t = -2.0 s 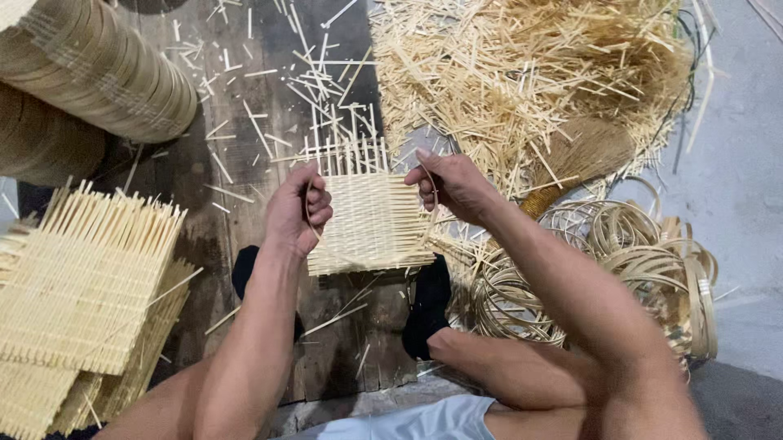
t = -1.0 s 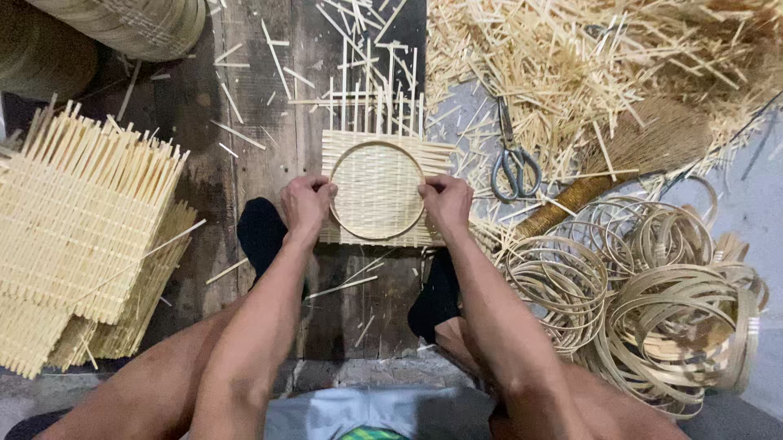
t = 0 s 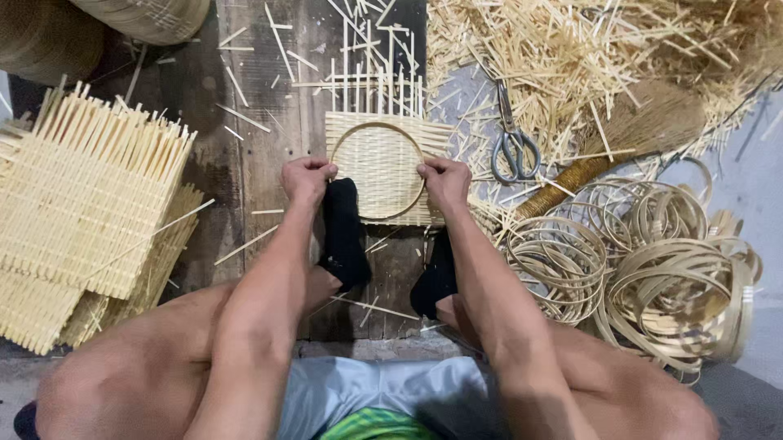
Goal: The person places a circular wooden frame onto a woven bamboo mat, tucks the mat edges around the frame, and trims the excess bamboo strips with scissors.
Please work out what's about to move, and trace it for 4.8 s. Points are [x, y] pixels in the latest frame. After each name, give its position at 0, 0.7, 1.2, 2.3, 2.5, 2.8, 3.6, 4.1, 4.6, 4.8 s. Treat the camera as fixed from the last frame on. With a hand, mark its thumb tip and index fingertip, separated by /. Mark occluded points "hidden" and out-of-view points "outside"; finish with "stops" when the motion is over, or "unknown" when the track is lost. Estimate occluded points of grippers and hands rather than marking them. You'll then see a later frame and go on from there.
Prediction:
thin bamboo hoop: [378, 171] [373, 180] [377, 167] [382, 171] [385, 156] [381, 169] [371, 158] [367, 172] [373, 171] [379, 173]
woven bamboo mat: [382, 169] [382, 169] [376, 153] [382, 166] [387, 154] [390, 168] [379, 158] [373, 174] [377, 172] [383, 174]
blue-handled scissors: [510, 132] [510, 132] [510, 132] [510, 132] [510, 132] [510, 132] [478, 160] [437, 177] [436, 184] [421, 179]
left hand: [334, 169]/[327, 163] [331, 182]/[323, 176] [362, 139]/[356, 126] [375, 140]/[370, 133] [387, 149]/[381, 124] [347, 216]/[372, 198] [390, 192]/[378, 145] [393, 195]/[329, 146] [394, 209]/[363, 156] [393, 207]/[373, 157]
right hand: [421, 167]/[426, 161] [418, 173]/[421, 170] [353, 218]/[354, 172] [409, 116]/[400, 122] [504, 109]/[507, 111] [514, 172]/[517, 169] [475, 197]/[482, 188] [446, 192]/[460, 176] [449, 191]/[463, 181] [437, 190]/[455, 176]

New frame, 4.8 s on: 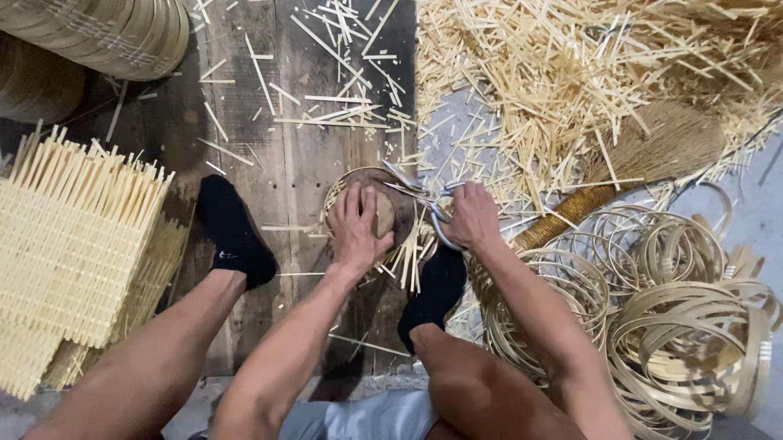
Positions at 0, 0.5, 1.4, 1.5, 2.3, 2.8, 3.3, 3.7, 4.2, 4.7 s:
blue-handled scissors: [427, 200] [439, 202] [463, 204] [466, 205] [436, 199] [431, 201] [452, 207] [434, 205] [434, 211] [445, 213]
left hand: [392, 238]/[370, 187] [380, 244]/[381, 189] [471, 205]/[463, 189] [465, 197]/[461, 192] [385, 239]/[383, 191] [404, 237]/[377, 191] [392, 245]/[379, 189] [398, 248]/[405, 213] [398, 239]/[357, 191] [394, 251]/[379, 194]
right hand: [443, 214]/[463, 198] [455, 212]/[470, 202] [451, 235]/[460, 224] [454, 228]/[471, 217] [444, 214]/[468, 193] [437, 217]/[461, 197] [461, 219]/[482, 206] [452, 209]/[463, 201] [449, 215]/[467, 203] [460, 214]/[470, 201]

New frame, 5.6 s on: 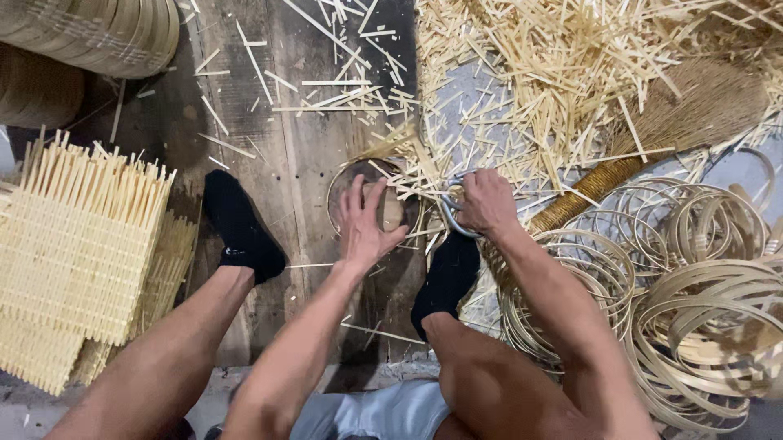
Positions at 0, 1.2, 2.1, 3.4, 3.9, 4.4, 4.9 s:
thin bamboo hoop: [374, 203] [377, 209] [388, 211] [386, 200] [377, 206] [388, 194] [317, 147]
woven bamboo mat: [379, 198] [379, 206] hidden hidden hidden [385, 191] [317, 147]
round wooden mold: [376, 205] [377, 211] [388, 214] [387, 201] [384, 211] [396, 207] [448, 209]
blue-handled scissors: [443, 196] [445, 193] [493, 163] stops
left hand: [403, 232]/[382, 179] [387, 252]/[402, 202] [370, 162]/[363, 166] [357, 231]/[366, 228] [344, 231]/[343, 224] [363, 203]/[364, 182] [262, 149]/[274, 148]
right hand: [461, 202]/[472, 185] [457, 201]/[476, 181] [436, 201]/[439, 193] [421, 224]/[422, 229] [415, 225]/[436, 200] [408, 222]/[415, 194] [471, 214]/[453, 196]

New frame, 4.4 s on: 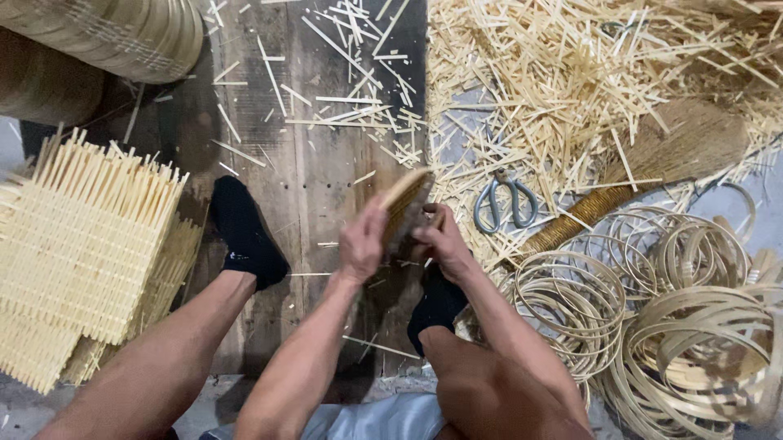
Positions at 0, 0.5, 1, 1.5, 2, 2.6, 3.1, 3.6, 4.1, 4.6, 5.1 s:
thin bamboo hoop: [401, 205] [334, 161] hidden hidden hidden hidden hidden hidden hidden hidden hidden
woven bamboo mat: [399, 203] [334, 161] hidden hidden hidden hidden hidden hidden hidden hidden hidden
round wooden mold: [410, 216] [458, 221] [396, 205] [373, 202] [369, 203] [369, 203] [369, 203] [369, 203] hidden hidden hidden
woven bamboo mat: [86, 242] [86, 242] [86, 242] [73, 239] [88, 230] [94, 224] [110, 220] [204, 164] [390, 196] [394, 199] [397, 195]
left hand: [378, 213]/[380, 193] [283, 160]/[293, 160] [360, 200]/[365, 203] [151, 245]/[135, 233] [164, 263]/[97, 219] [95, 257]/[72, 267] [84, 295]/[83, 307] [98, 230]/[49, 207] [334, 191]/[331, 177] [343, 206]/[323, 174] [363, 239]/[394, 210]
right hand: [419, 233]/[426, 208] [480, 228]/[462, 211] [442, 205]/[416, 202] [404, 222]/[399, 232] [417, 224]/[410, 233] [420, 222]/[413, 231] [420, 220]/[414, 228] [458, 201]/[442, 197] [433, 212]/[435, 193] stops

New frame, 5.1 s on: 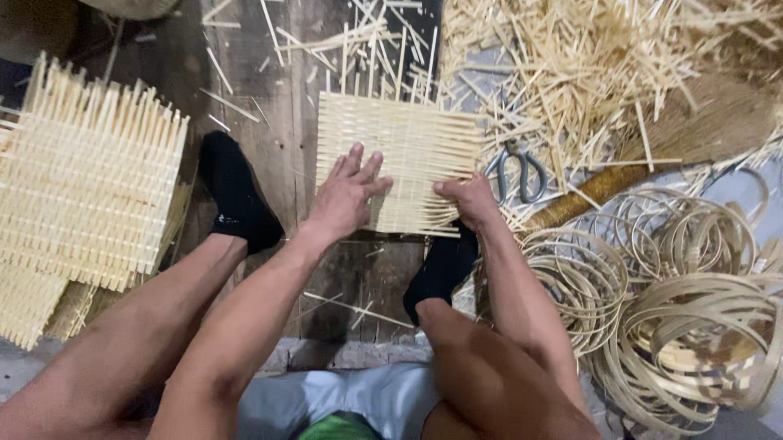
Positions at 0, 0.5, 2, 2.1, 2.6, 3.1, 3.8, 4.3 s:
thin bamboo hoop: hidden hidden hidden [539, 228] [456, 248] [429, 260] [394, 208] [368, 165]
left hand: [357, 210]/[391, 181] [365, 214]/[393, 175] [396, 195]/[395, 166] [445, 162]/[439, 148] [434, 154]/[447, 187] [384, 129]/[405, 198] [336, 120]/[332, 154] [300, 132]/[304, 139]
right hand: [436, 188]/[438, 166] [453, 187]/[470, 176] [671, 195]/[671, 194] [617, 187]/[614, 186] [456, 192]/[463, 177] [415, 203]/[423, 199] [479, 145]/[468, 185] [432, 163]/[438, 154]

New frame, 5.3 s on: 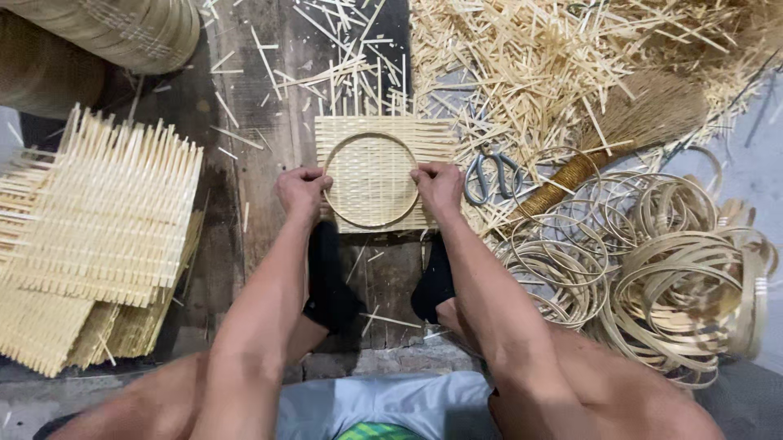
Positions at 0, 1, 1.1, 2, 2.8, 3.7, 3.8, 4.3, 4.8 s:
blue-handled scissors: [486, 156] [486, 156] [486, 156] [486, 156] [474, 154] [467, 189] [488, 172] [403, 189] [400, 180]
woven bamboo mat: [380, 172] [380, 172] [385, 173] [376, 188] [370, 177] [374, 188] [368, 185] [358, 184] [359, 187]
thin bamboo hoop: [371, 181] [373, 188] [374, 185] [376, 188] [362, 176] [365, 181] [361, 176] [357, 174] [355, 179]
left hand: [328, 179]/[321, 170] [339, 172]/[326, 164] [364, 151]/[361, 136] [370, 133]/[363, 142] [344, 237]/[362, 219] [387, 208]/[399, 163] [373, 213]/[406, 167] [385, 195]/[364, 150] [370, 214]/[379, 167]
right hand: [415, 171]/[420, 166] [391, 194]/[405, 166] [343, 230]/[350, 179] [387, 138]/[388, 141] [477, 195]/[476, 188] [451, 214]/[455, 212] [463, 186]/[463, 188] [398, 210]/[408, 222] [394, 199]/[410, 214]

